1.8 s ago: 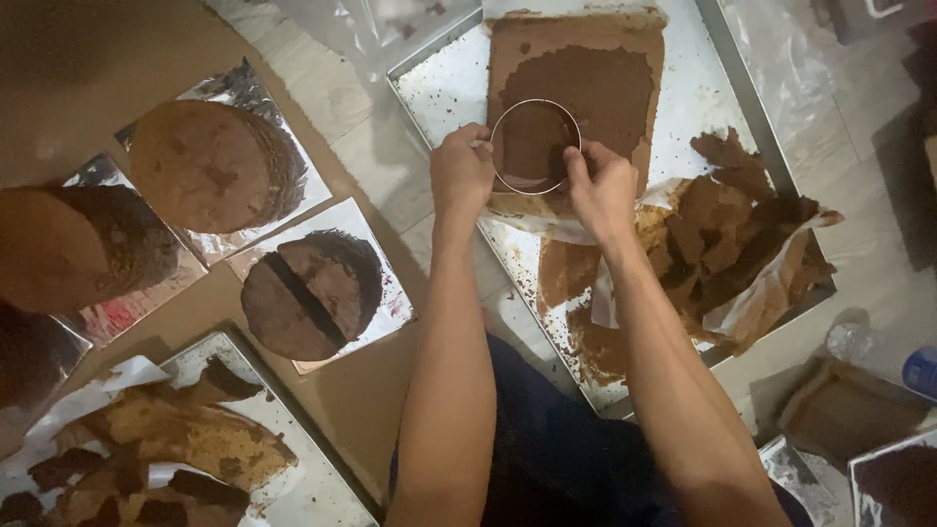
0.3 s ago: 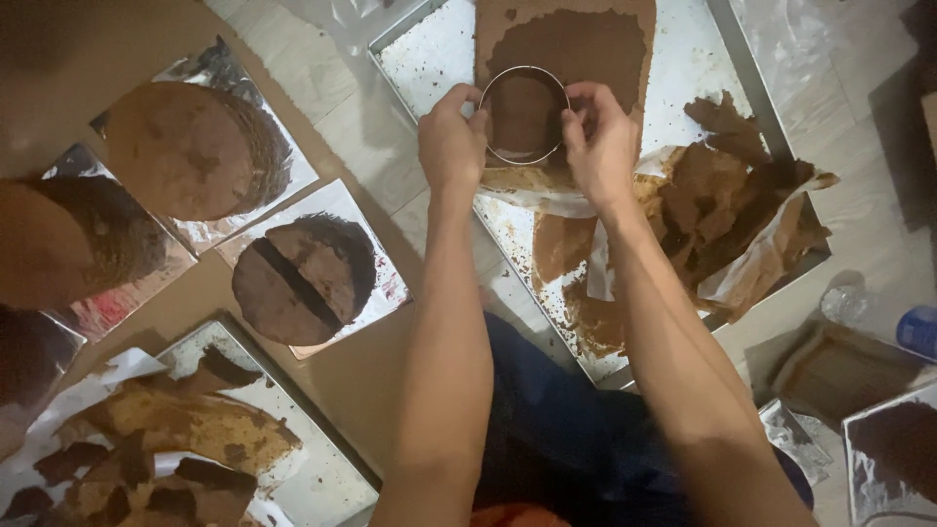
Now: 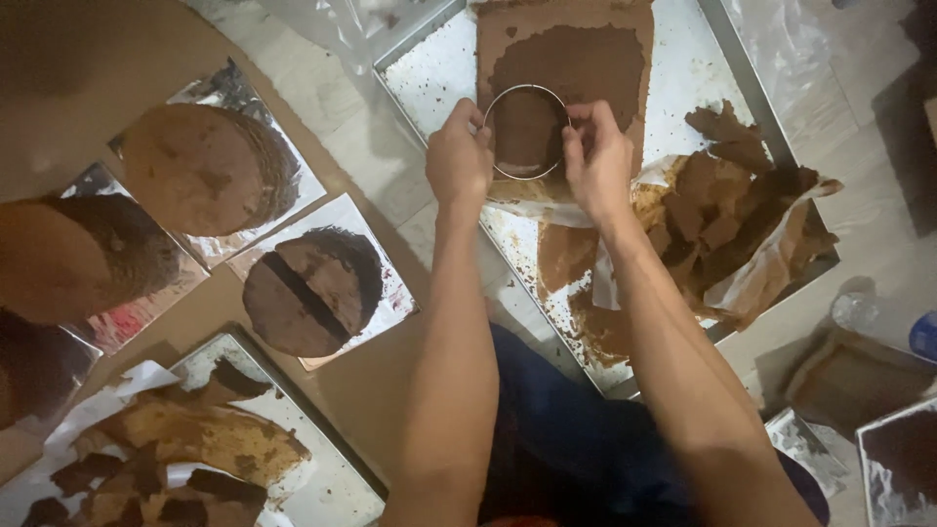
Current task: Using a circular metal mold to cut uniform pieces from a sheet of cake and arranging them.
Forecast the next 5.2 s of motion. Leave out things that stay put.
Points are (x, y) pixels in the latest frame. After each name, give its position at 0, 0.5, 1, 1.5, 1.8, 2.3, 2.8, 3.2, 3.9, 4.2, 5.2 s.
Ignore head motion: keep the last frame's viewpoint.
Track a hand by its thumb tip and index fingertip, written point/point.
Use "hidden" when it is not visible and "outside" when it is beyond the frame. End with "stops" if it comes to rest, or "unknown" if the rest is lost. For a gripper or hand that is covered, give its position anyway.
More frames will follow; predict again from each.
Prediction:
circular metal ring mold: (527, 132) (523, 135) (521, 140) (518, 142) (533, 135) (669, 270) (681, 297) (677, 337) (667, 354) (661, 353) (593, 300)
round chocolate cake piece: hidden hidden (519, 142) (519, 142) (531, 136) (662, 268) (672, 294) (666, 332) (652, 341) (645, 339) (753, 477)
left hand: (480, 135)/(483, 131) (482, 141)/(483, 132) (483, 149)/(484, 136) (478, 141)/(479, 134) (495, 138)/(495, 131) (641, 250)/(636, 243) (665, 270)/(659, 264) (688, 317)/(678, 310) (652, 335)/(644, 328) (663, 348)/(654, 339) (566, 296)/(560, 291)
right hand: (572, 131)/(569, 113) (561, 136)/(564, 123) (561, 139)/(562, 128) (597, 136)/(592, 130) (662, 209)/(654, 205) (660, 263)/(678, 241) (756, 315)/(683, 273) (734, 331)/(676, 299) (748, 372)/(703, 333) (721, 351)/(668, 313) outside/(814, 488)

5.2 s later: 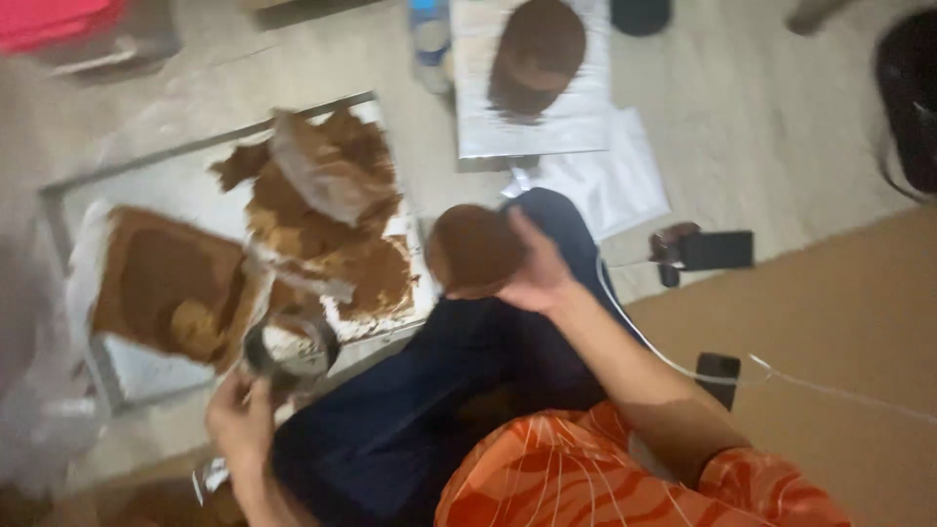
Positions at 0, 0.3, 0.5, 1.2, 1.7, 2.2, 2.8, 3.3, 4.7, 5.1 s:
circular metal ring mold: (290, 348) (309, 341) (315, 341) (327, 343) (295, 342) (132, 358) (76, 341) (78, 342) (73, 347) (86, 341)
round chocolate cake piece: (474, 250) (705, 148) (642, 151) (605, 160) (582, 175) stops
left hand: (261, 384)/(260, 384) (286, 376)/(288, 375) (294, 372)/(296, 374) (304, 370)/(307, 372) (270, 376)/(269, 375) (123, 393)/(125, 399) (68, 380)/(66, 369) (70, 384)/(69, 372) (58, 382)/(53, 372) (83, 373)/(87, 373)
right hand: (513, 214)/(468, 215) (766, 142)/(713, 119) (697, 138)/(654, 131) (665, 149)/(630, 164) (609, 188)/(610, 179) (156, 342)/(176, 310) (103, 320)/(118, 315) (108, 312)/(115, 310) (80, 314)/(62, 314) (88, 308)/(75, 312)

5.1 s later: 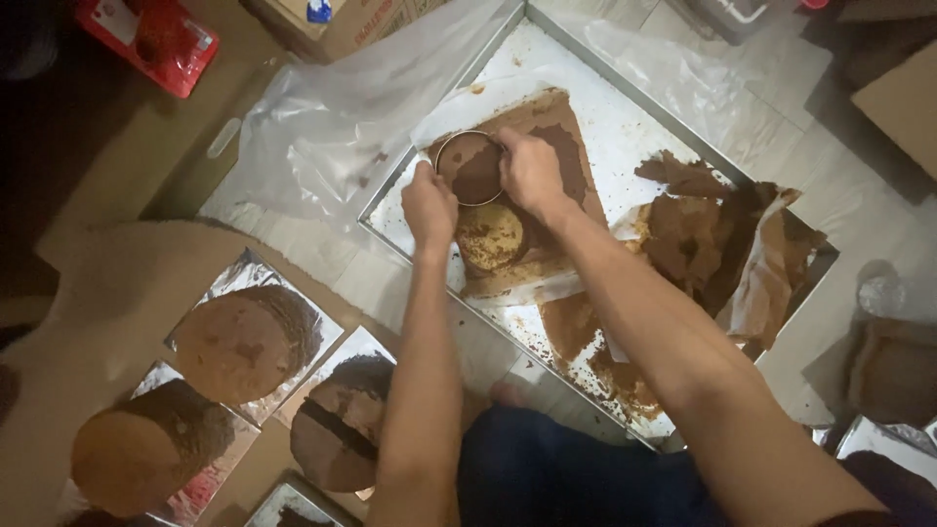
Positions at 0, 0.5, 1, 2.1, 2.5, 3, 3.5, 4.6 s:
circular metal ring mold: (471, 167) (470, 173) (530, 203) (671, 389) (606, 340) (571, 331) (562, 321) (567, 299)
round chocolate cake piece: (471, 167) (470, 173) (528, 202) outside outside outside outside (853, 484)
square silver foil cake board: (886, 454) (886, 454) (886, 454) (886, 454) (886, 454) (886, 454) (886, 454) (842, 484)
left hand: (439, 179)/(438, 181) (436, 172)/(434, 173) (490, 209)/(489, 213) (633, 392)/(626, 392) (569, 352)/(568, 349) (537, 342)/(538, 343) (531, 335)/(530, 334) (527, 312)/(527, 314)
right hand: (507, 155)/(495, 143) (507, 170)/(497, 156) (613, 175)/(560, 176) outside outside outside outside outside

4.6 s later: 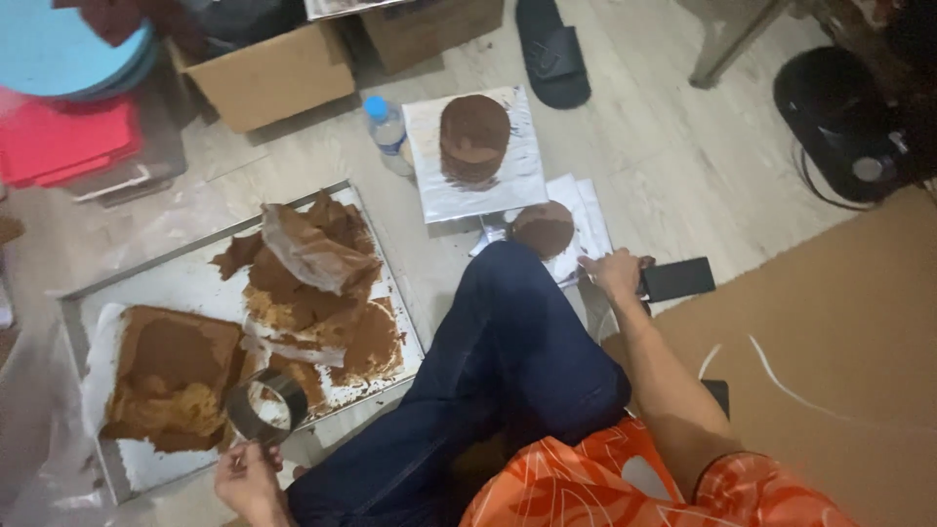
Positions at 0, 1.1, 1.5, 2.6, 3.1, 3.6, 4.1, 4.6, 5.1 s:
circular metal ring mold: (266, 407) (276, 407) (277, 411) hidden hidden hidden (294, 411) (199, 450) (155, 405)
round chocolate cake piece: (542, 230) (557, 234) (552, 239) (742, 39) outside hidden hidden hidden hidden
square silver foil cake board: (546, 234) (559, 239) (553, 243) (716, 64) outside hidden hidden hidden hidden
right hand: (583, 263)/(609, 270) (588, 270)/(627, 260) (596, 278)/(614, 290) (785, 125)/(772, 127) outside outside (601, 131)/(597, 115) (302, 339)/(300, 329) (157, 387)/(168, 374)

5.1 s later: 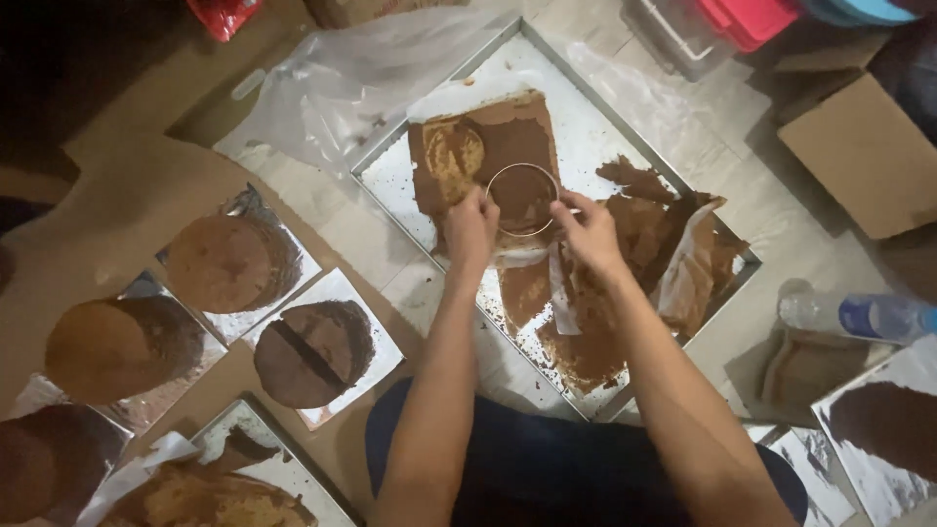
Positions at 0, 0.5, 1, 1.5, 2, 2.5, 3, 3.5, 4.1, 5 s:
circular metal ring mold: (523, 199) (522, 178) (522, 182) (520, 186) (514, 189) (510, 196) (509, 195) (516, 201) (542, 199) (547, 174)
round chocolate cake piece: hidden hidden hidden hidden hidden hidden (508, 193) (508, 193) (542, 199) (590, 207)
left hand: (490, 207)/(486, 212) (490, 196)/(485, 183) (489, 202)/(487, 189) (472, 203)/(477, 192) (486, 200)/(488, 208) (478, 203)/(482, 210) (483, 212)/(484, 208) (486, 210)/(482, 200) (506, 203)/(508, 198) (517, 188)/(513, 185)
right hand: (556, 205)/(557, 199) (555, 174)/(552, 173) (556, 173)/(553, 173) (553, 177)/(550, 164) (548, 180)/(542, 168) (543, 188)/(540, 180) (538, 184)/(535, 180) (547, 192)/(544, 184) (532, 191)/(551, 183) (646, 189)/(592, 185)

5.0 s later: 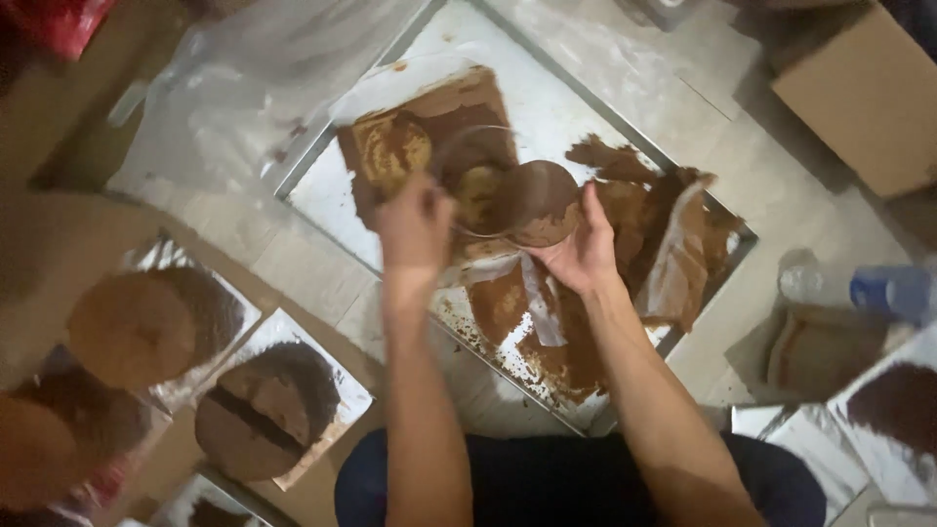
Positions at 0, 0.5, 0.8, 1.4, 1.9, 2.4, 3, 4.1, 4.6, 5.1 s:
circular metal ring mold: (480, 180) (463, 211) (454, 225) (441, 249) (427, 231) (437, 169) (425, 118) (426, 119) (431, 126) (428, 141)
round chocolate cake piece: (539, 203) (851, 441) outside (795, 458) (808, 468) (808, 468) hidden hidden hidden hidden
right hand: (596, 178)/(536, 178) (921, 497)/(900, 454) outside (837, 488)/(821, 484) (880, 504)/(848, 504) (495, 195)/(498, 173) (470, 112)/(466, 102) (466, 106)/(454, 91) (469, 118)/(461, 107) (465, 137)/(459, 125)

